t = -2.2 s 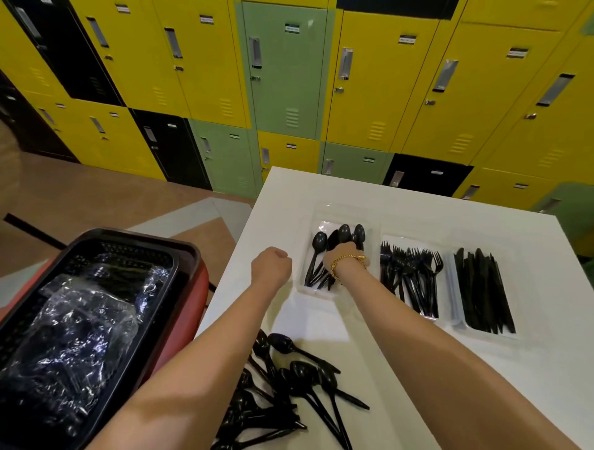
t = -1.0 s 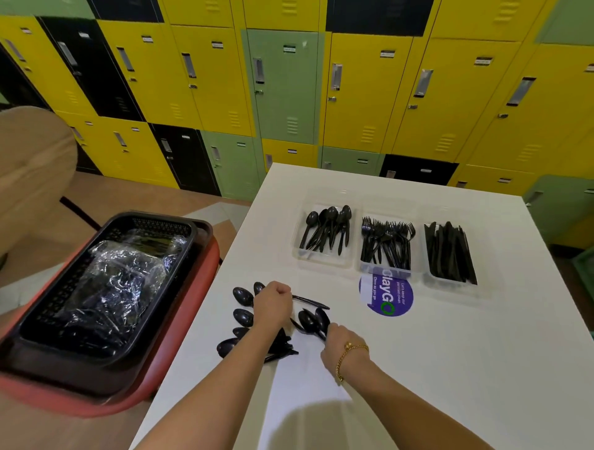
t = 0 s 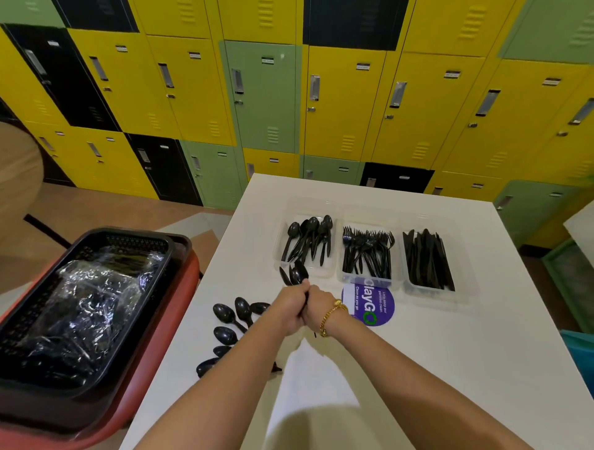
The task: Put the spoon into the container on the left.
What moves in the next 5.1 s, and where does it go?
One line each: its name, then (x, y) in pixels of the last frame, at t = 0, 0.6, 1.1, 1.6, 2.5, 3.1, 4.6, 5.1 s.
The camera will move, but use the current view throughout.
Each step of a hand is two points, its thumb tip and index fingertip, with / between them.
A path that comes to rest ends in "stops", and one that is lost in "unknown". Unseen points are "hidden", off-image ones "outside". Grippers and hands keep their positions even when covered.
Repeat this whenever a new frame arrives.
bunch of black plastic spoons: (298, 278) (304, 203) (318, 226) (311, 234) hidden hidden hidden hidden
bunch of black plastic spoons: (251, 314) (251, 314) (251, 314) (251, 314) (238, 311) (251, 277) (296, 211) (295, 211)
left hand: (309, 281)/(320, 290) (317, 209)/(314, 218) (330, 242)/(323, 245) (286, 230)/(288, 232) (226, 281)/(227, 278) (232, 267)/(217, 278) (270, 233)/(266, 229) (262, 237)/(256, 233)
right hand: (303, 307)/(307, 293) (334, 233)/(339, 232) (345, 249)/(347, 246) (295, 298)/(291, 287) (243, 336)/(260, 323) (267, 298)/(275, 297) (300, 235)/(296, 234) (295, 235)/(297, 241)

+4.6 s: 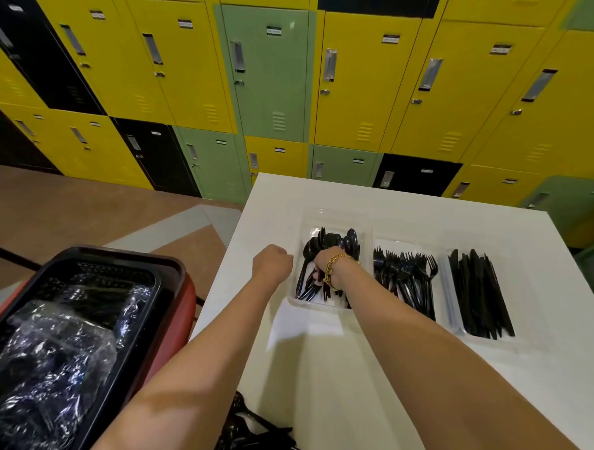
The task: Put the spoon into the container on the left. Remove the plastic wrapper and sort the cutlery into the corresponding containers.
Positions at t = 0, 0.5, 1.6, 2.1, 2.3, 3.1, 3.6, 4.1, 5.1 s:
bunch of black plastic spoons: (252, 431) (252, 431) (250, 416) (276, 379) (289, 354) (335, 253) (333, 258) hidden hidden
clear plastic bag of black cutlery: (51, 371) (51, 371) (51, 371) (51, 371) (51, 371) (51, 371) (51, 371) (51, 371) (72, 344)
left hand: (283, 261)/(279, 260) (273, 268)/(267, 269) (222, 368)/(214, 381) (264, 337)/(269, 344) (283, 316)/(287, 331) (298, 251)/(304, 261) (292, 259)/(292, 261) (164, 273)/(169, 262) outside
right hand: (320, 262)/(316, 263) (316, 265)/(320, 277) (272, 435)/(271, 412) (284, 402)/(295, 403) (290, 371)/(301, 371) (331, 265)/(333, 270) (337, 280)/(343, 284) (206, 287)/(215, 276) (78, 336)/(95, 308)

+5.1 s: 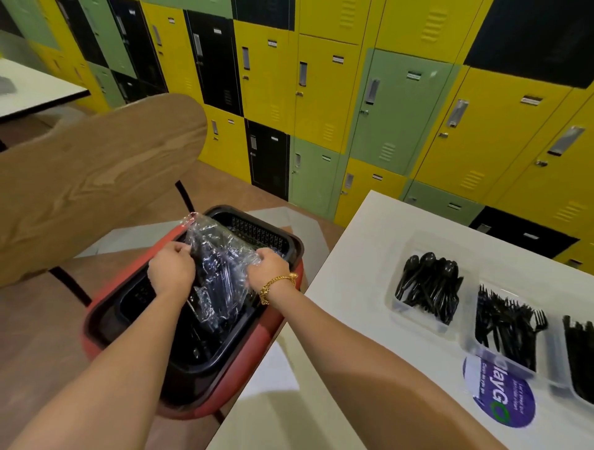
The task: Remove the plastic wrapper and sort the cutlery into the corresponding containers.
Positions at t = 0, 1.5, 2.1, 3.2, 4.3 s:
clear plastic bag of black cutlery: (219, 274) (470, 449) outside outside outside
left hand: (182, 246)/(186, 249) (466, 408)/(456, 409) (478, 424)/(464, 418) (525, 442)/(491, 394) outside/(478, 409)
right hand: (251, 264)/(257, 250) outside outside outside outside

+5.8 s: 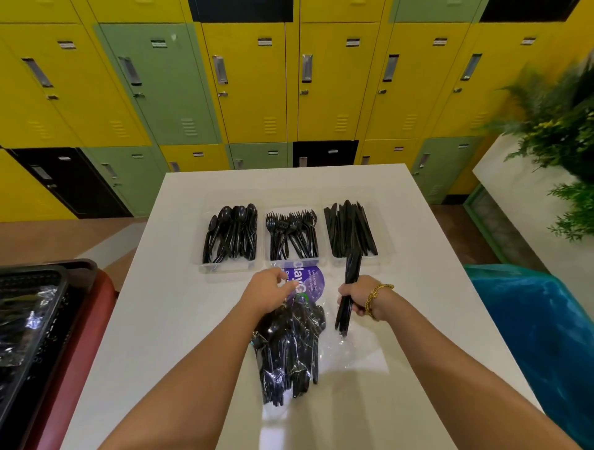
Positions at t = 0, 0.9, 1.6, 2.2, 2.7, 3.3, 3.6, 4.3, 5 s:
bunch of black plastic knives: (348, 292) (357, 217) (359, 225) hidden hidden hidden hidden hidden hidden
handful of black plastic cutlery: hidden hidden hidden hidden hidden hidden (318, 324) (332, 308) (348, 273)
left hand: (297, 280)/(285, 276) (295, 236)/(294, 234) (300, 261)/(300, 261) (293, 299)/(287, 304) (286, 293)/(282, 301) (284, 288)/(281, 296) (286, 287)/(283, 295) (289, 288)/(284, 296) (344, 282)/(339, 269)
right hand: (341, 292)/(342, 298) (355, 228)/(358, 237) (341, 269)/(336, 277) (315, 347)/(323, 351) (305, 345)/(311, 346) (291, 337)/(308, 338) (313, 333)/(317, 335) (331, 314)/(333, 319) (344, 271)/(343, 275)

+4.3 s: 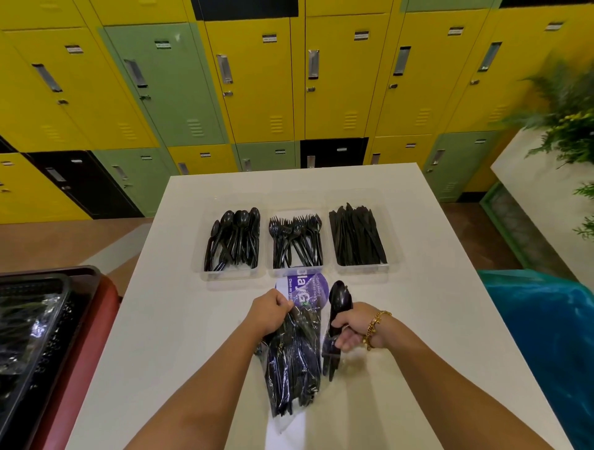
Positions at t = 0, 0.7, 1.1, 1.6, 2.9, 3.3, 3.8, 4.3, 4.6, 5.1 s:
handful of black plastic cutlery: (336, 320) (352, 284) (345, 268) (301, 240) (265, 214) (283, 212) (280, 209) (303, 208) (307, 205) (311, 206)
black plastic knife: hidden hidden hidden hidden hidden hidden (333, 214) (370, 220) hidden hidden
left hand: (291, 298)/(285, 307) (348, 294)/(343, 279) (339, 279)/(347, 266) (301, 261)/(308, 248) (268, 234)/(274, 232) (283, 232)/(289, 230) (286, 222)/(293, 222) (304, 227)/(312, 224) (306, 223)/(314, 220) (308, 226)/(310, 217)
right hand: (334, 327)/(337, 331) (348, 282)/(347, 286) (338, 267)/(338, 269) (300, 249)/(302, 252) (274, 221)/(273, 227) (289, 223)/(292, 226) (329, 212)/(336, 215) (360, 207)/(358, 218) (323, 188)/(324, 203) (303, 215)/(317, 219)

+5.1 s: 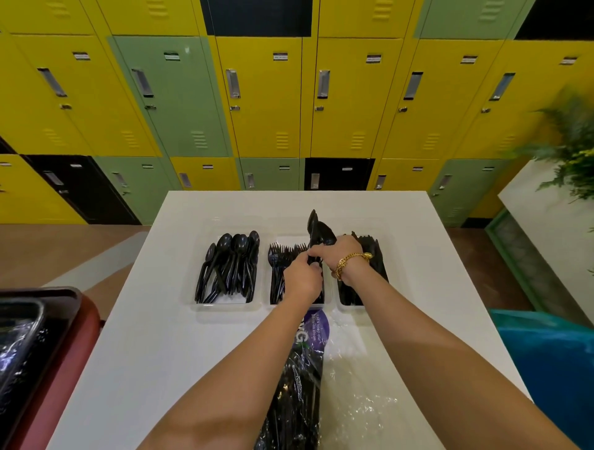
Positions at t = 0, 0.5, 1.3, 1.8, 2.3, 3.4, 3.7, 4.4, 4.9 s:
handful of black plastic cutlery: (316, 239) (325, 240) (321, 246) (294, 243) (242, 238) (226, 254) (233, 264) stops
black plastic knife: hidden (327, 233) (346, 221) (356, 258) hidden hidden hidden hidden hidden
left hand: (310, 260)/(313, 249) (319, 262)/(321, 261) (312, 266)/(321, 266) (287, 263)/(296, 261) (234, 256)/(246, 253) (215, 269)/(220, 266) (255, 279)/(263, 275) (292, 344)/(290, 342) (288, 342)/(292, 341)
right hand: (306, 248)/(321, 254) (318, 239)/(327, 247) (351, 209)/(355, 212) (357, 249)/(364, 255) (233, 245)/(237, 252) (235, 250)/(243, 246) (281, 283)/(285, 296) (342, 361)/(328, 360) (318, 393)/(328, 408)

